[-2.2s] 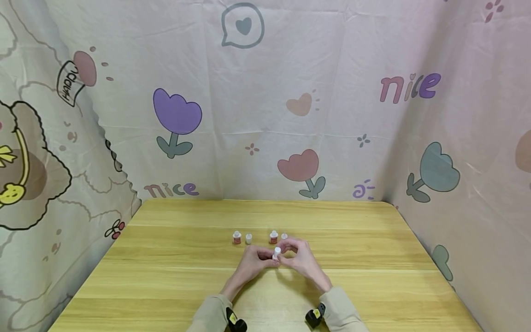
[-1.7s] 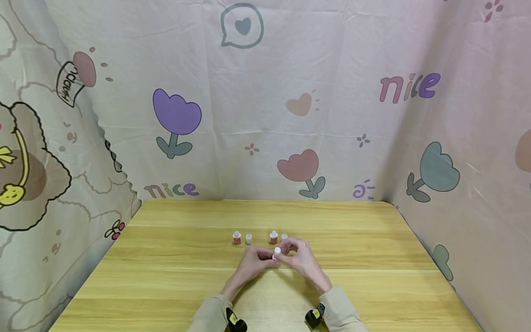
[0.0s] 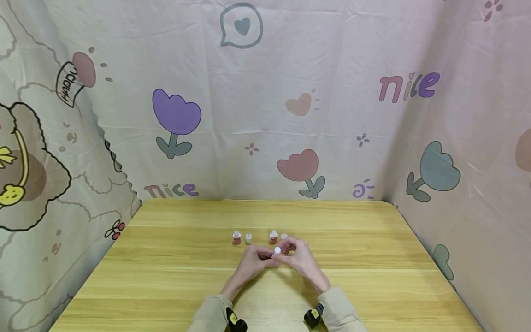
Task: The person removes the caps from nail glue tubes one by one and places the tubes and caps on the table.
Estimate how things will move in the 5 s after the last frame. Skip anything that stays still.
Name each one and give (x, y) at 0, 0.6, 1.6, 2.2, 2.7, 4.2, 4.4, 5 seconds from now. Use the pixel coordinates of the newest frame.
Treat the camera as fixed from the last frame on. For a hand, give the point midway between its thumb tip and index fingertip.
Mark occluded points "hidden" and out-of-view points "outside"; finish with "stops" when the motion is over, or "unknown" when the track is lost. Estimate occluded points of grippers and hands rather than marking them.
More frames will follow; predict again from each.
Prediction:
right hand: (271, 257) (270, 256) (270, 256) (270, 255) (271, 255) (272, 249) (273, 248) (277, 246)

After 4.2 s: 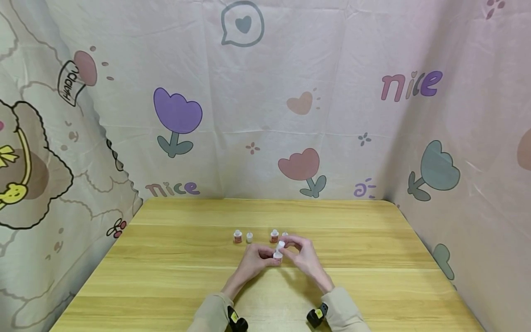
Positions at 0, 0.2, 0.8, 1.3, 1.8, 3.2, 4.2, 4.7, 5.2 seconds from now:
white glue cap with brush: (281, 245) (281, 245) (284, 243) (286, 242) (290, 240) (299, 243) (301, 243) stops
right hand: (273, 248) (274, 247) (278, 245) (281, 244) (285, 242) (294, 245) (295, 245) stops

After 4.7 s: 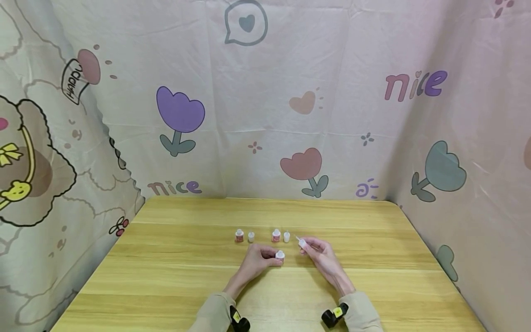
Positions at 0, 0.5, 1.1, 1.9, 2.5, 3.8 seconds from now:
small nail glue bottle with pink label: (280, 257) (282, 257) (291, 255) (305, 248) (310, 241) (310, 241)
white glue cap with brush: (303, 243) (306, 243) (311, 242) (319, 241) stops
left hand: (278, 263) (280, 262) (289, 259) (303, 252) (308, 244) (301, 246)
right hand: (297, 247) (301, 246) (307, 246) (315, 245) stops

